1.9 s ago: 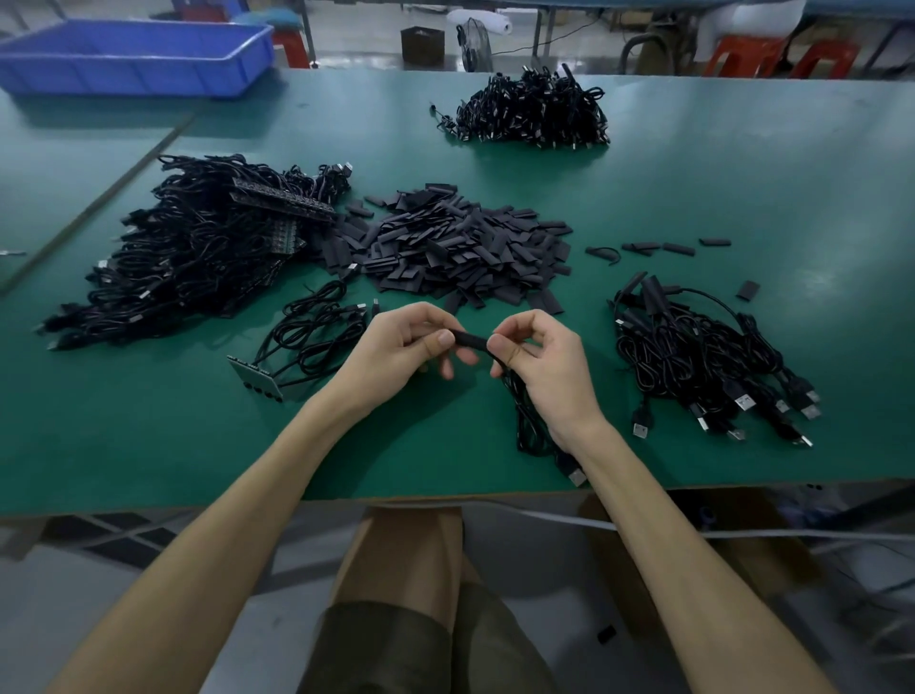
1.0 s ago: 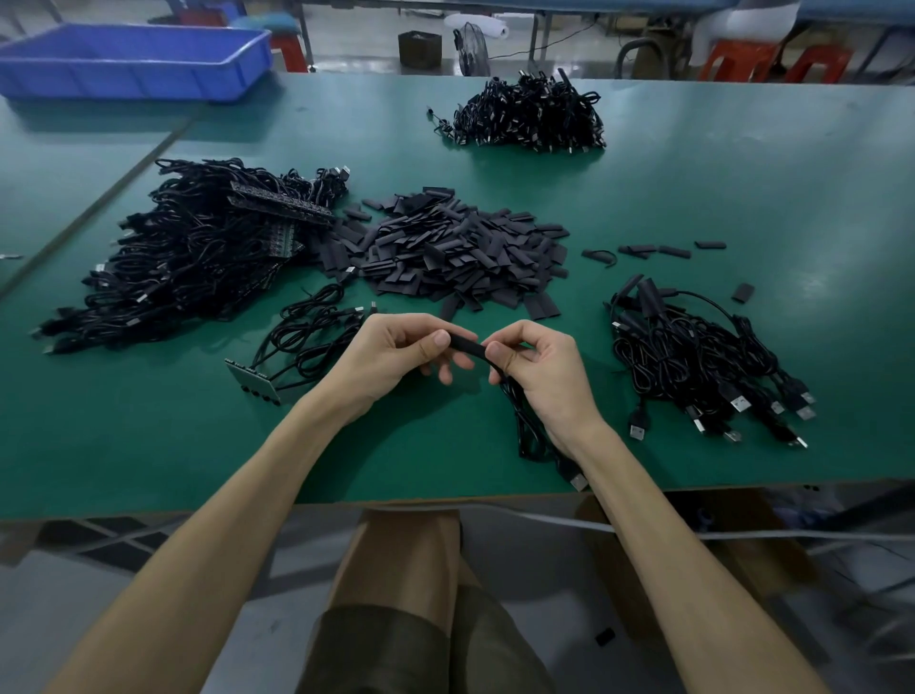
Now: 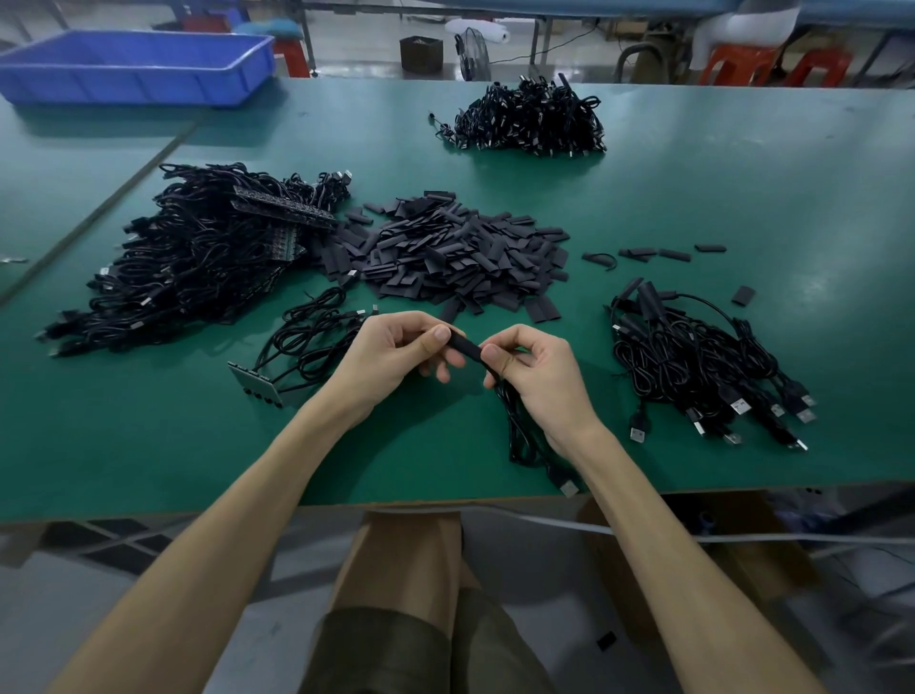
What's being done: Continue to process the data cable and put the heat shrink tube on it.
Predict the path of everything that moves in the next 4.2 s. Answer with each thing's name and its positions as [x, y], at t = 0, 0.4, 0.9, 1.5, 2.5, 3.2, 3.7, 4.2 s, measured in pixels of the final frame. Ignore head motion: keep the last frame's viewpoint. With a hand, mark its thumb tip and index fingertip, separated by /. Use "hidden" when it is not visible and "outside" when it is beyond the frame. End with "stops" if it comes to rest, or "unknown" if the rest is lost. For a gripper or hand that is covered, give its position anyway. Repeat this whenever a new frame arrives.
black USB cable: [520, 428] [503, 430] [498, 432] [478, 445] [478, 405] [676, 345] [696, 364] hidden
black heat shrink tube: [465, 345] [463, 338] [462, 341] [462, 350] [513, 308] [647, 243] [673, 289] hidden
left hand: [445, 330]/[457, 341] [445, 330]/[455, 328] [451, 334]/[444, 323] [461, 358]/[443, 346] [475, 345]/[467, 355] [671, 303]/[642, 333] [690, 325]/[646, 345] [531, 300]/[531, 307]
right hand: [481, 353]/[484, 356] [482, 343]/[472, 361] [475, 350]/[468, 368] [471, 356]/[470, 376] [501, 328]/[500, 341] [528, 343]/[506, 344] unknown

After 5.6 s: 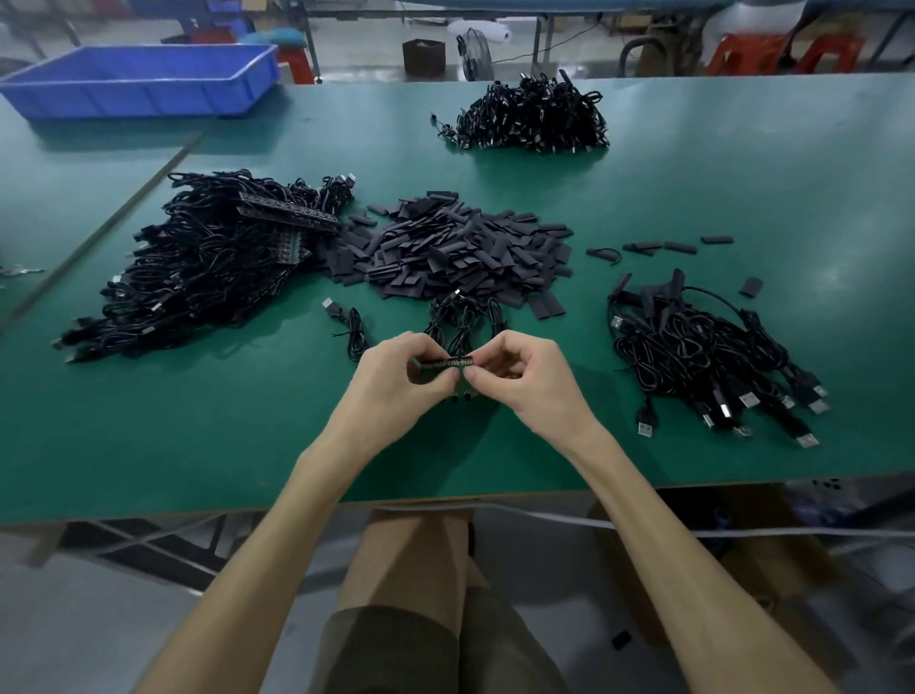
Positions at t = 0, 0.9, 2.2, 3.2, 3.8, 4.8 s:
bunch of cables on green circuit board: [457, 332] [416, 324] [327, 332] stops
black USB cable: hidden [505, 325] [497, 345] [506, 360] [516, 377] [519, 384]
black heat shrink tube: hidden hidden [457, 289] [471, 312] [458, 312] [464, 322]
left hand: [454, 372]/[450, 374] [400, 356]/[403, 316] [471, 294]/[454, 288] [476, 325]/[483, 312] [462, 315]/[467, 305] [471, 326]/[479, 319]
right hand: [466, 374]/[472, 369] [513, 322]/[513, 316] [520, 314]/[505, 319] [491, 330]/[487, 318] [492, 334]/[495, 343] [489, 344]/[499, 351]

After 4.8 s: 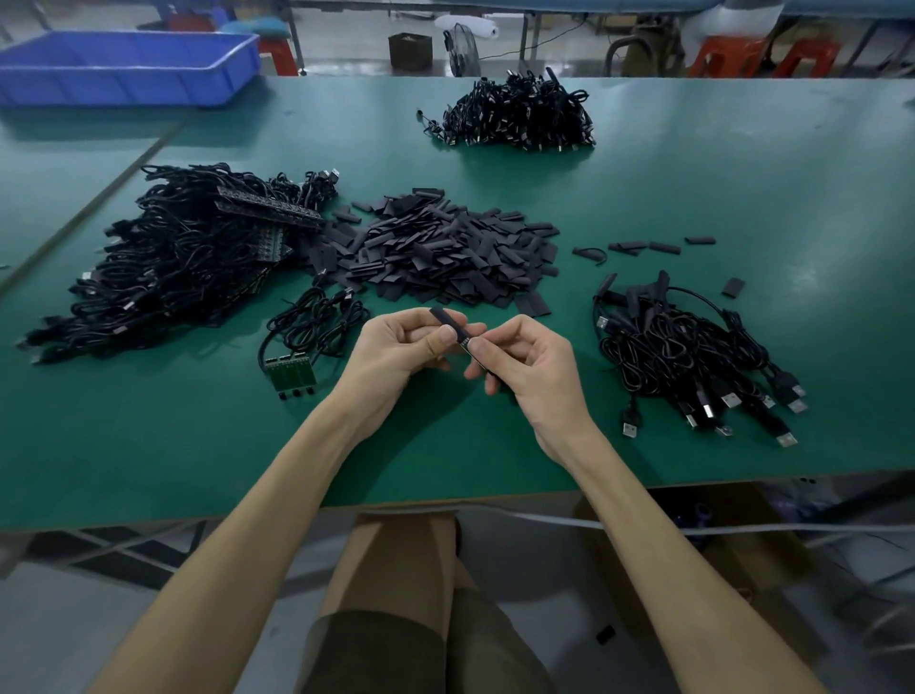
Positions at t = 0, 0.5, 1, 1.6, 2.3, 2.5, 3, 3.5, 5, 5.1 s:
black USB cable: [505, 386] [505, 383] [504, 386] [487, 360] [485, 338] [481, 333] [478, 336] stops
black heat shrink tube: [449, 323] [449, 323] [449, 326] [445, 322] [441, 322] [440, 322] [454, 335] [466, 345] stops
left hand: [456, 327]/[464, 320] [452, 325]/[463, 325] [454, 328]/[465, 319] [449, 324]/[456, 323] [446, 324]/[455, 329] [445, 325]/[451, 327] [456, 336]/[456, 334] [460, 344]/[469, 343] [460, 354]/[462, 347] [461, 354]/[462, 345]
right hand: [474, 346]/[484, 353] [475, 343]/[484, 346] [473, 344]/[478, 350] [482, 326]/[475, 336] [482, 338]/[478, 343] [479, 337]/[482, 334] [472, 352]/[475, 345] [477, 350]/[480, 342] [468, 364]/[472, 358] [468, 365]/[471, 359]

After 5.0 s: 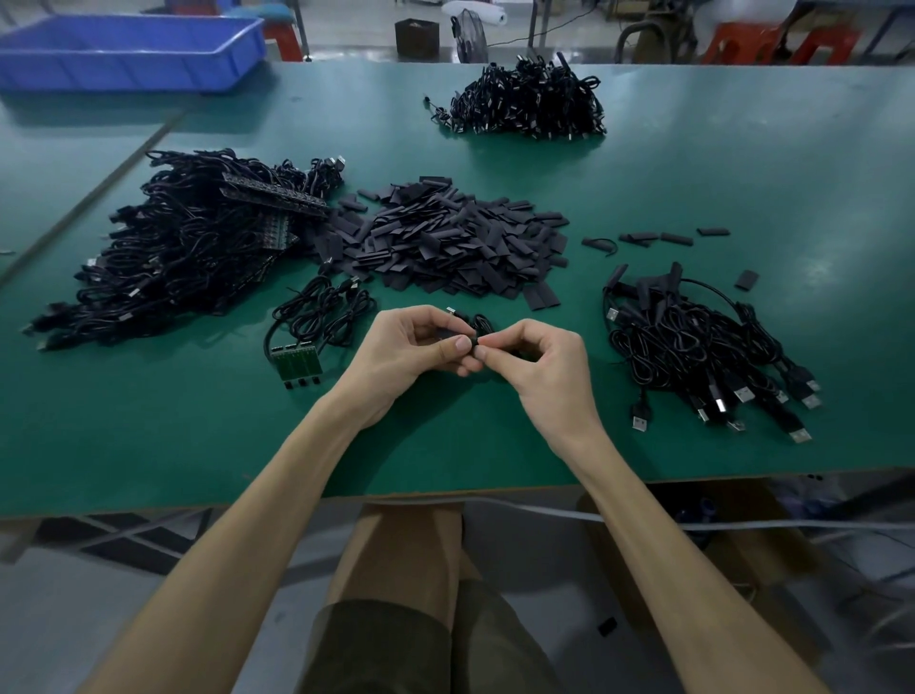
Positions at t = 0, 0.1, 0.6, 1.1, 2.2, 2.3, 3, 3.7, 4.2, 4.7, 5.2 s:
bunch of cables on green circuit board: [316, 322] [316, 322] [316, 322] [316, 322] [316, 322] [316, 322] [316, 322] [330, 301] [430, 323] [445, 322] [443, 325]
black USB cable: [482, 326] [481, 326] [483, 325] [480, 321] [511, 357] [514, 337] [666, 330] hidden hidden hidden hidden
black heat shrink tube: [470, 341] [470, 342] [469, 334] [468, 333] [520, 275] hidden hidden hidden hidden hidden hidden
left hand: [468, 344]/[470, 337] [468, 345]/[469, 335] [456, 328]/[468, 322] [456, 328]/[468, 326] [518, 362]/[508, 366] [522, 334]/[517, 343] [654, 325]/[629, 329] [370, 352]/[303, 328] [439, 365]/[428, 350] [448, 355]/[450, 352] [450, 355]/[450, 355]
right hand: [476, 354]/[480, 348] [475, 355]/[479, 349] [480, 346]/[485, 341] [475, 345]/[482, 337] [544, 305]/[535, 304] [552, 310]/[540, 302] [511, 334]/[508, 318] [494, 335]/[489, 318] [472, 352]/[464, 337] [460, 363]/[466, 352] [459, 359]/[467, 355]

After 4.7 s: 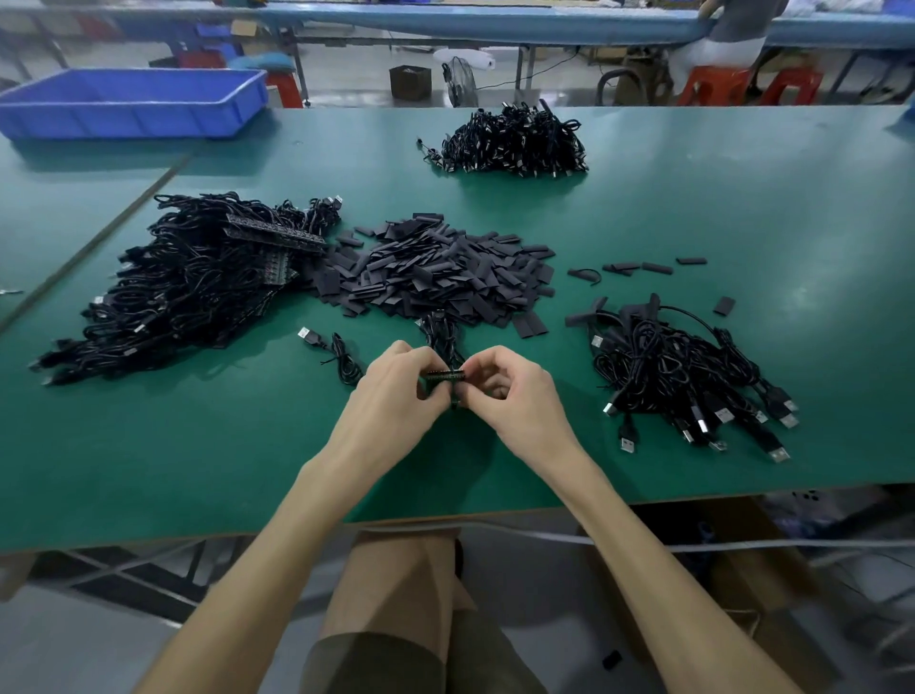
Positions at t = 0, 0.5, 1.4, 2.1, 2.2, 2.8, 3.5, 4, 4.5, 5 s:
bunch of cables on green circuit board: [442, 352] [440, 354] [351, 355] [329, 354] stops
black USB cable: hidden hidden [492, 402] [519, 436] [517, 436] [515, 427] [505, 430] stops
black heat shrink tube: hidden hidden hidden [462, 306] [461, 306] [493, 348] [468, 328] [466, 327] [468, 328] [476, 338]
left hand: [445, 383]/[447, 380] [447, 384]/[447, 384] [412, 363]/[419, 332] [473, 308]/[454, 313] [469, 310]/[456, 316] [489, 351]/[501, 347] [460, 321]/[472, 321] [468, 325]/[474, 327] [471, 331]/[475, 326] [480, 345]/[484, 338]
right hand: [457, 391]/[462, 380] [456, 387]/[463, 383] [542, 335]/[534, 330] [514, 349]/[501, 339] [512, 350]/[499, 337] [511, 341]/[504, 325] [488, 356]/[490, 356] stops

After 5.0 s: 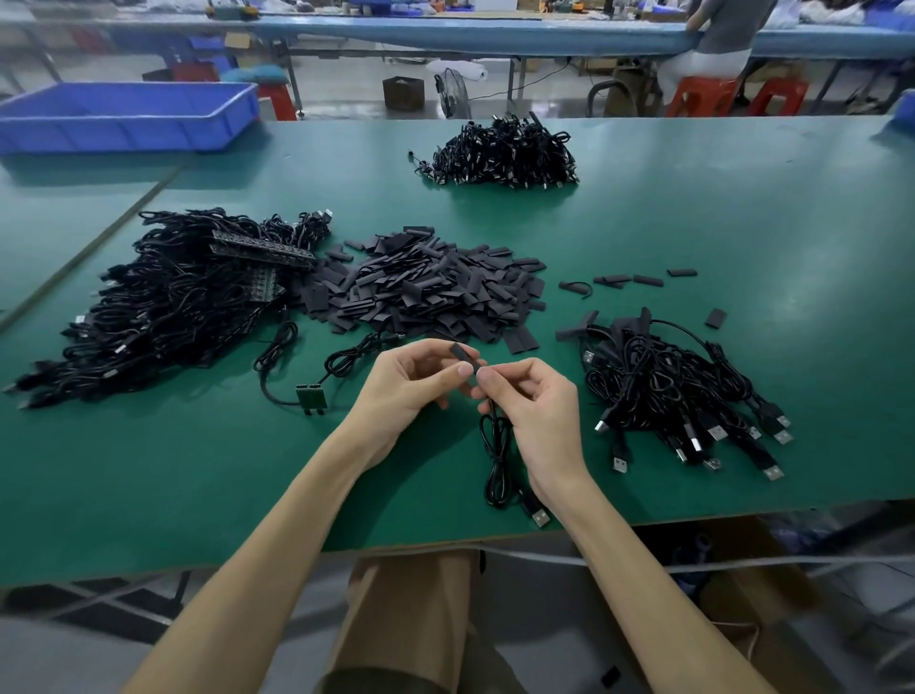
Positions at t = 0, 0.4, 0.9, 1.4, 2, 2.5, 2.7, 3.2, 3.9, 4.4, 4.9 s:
left hand: [468, 365]/[472, 357] [457, 356]/[461, 365] [468, 361]/[462, 378] [456, 356]/[454, 376] [466, 365]/[463, 376] [465, 370]/[470, 377] [466, 373]/[471, 377] [468, 372]/[472, 377] [466, 361]/[472, 366] [467, 362]/[474, 370] [466, 361]/[473, 375]
right hand: [481, 372]/[486, 376] [465, 386]/[479, 373] [470, 387]/[487, 382] [465, 396]/[473, 387] [464, 393]/[488, 385] [468, 396]/[480, 399] [467, 395]/[481, 400] [465, 393]/[485, 396] [464, 394]/[482, 397] stops

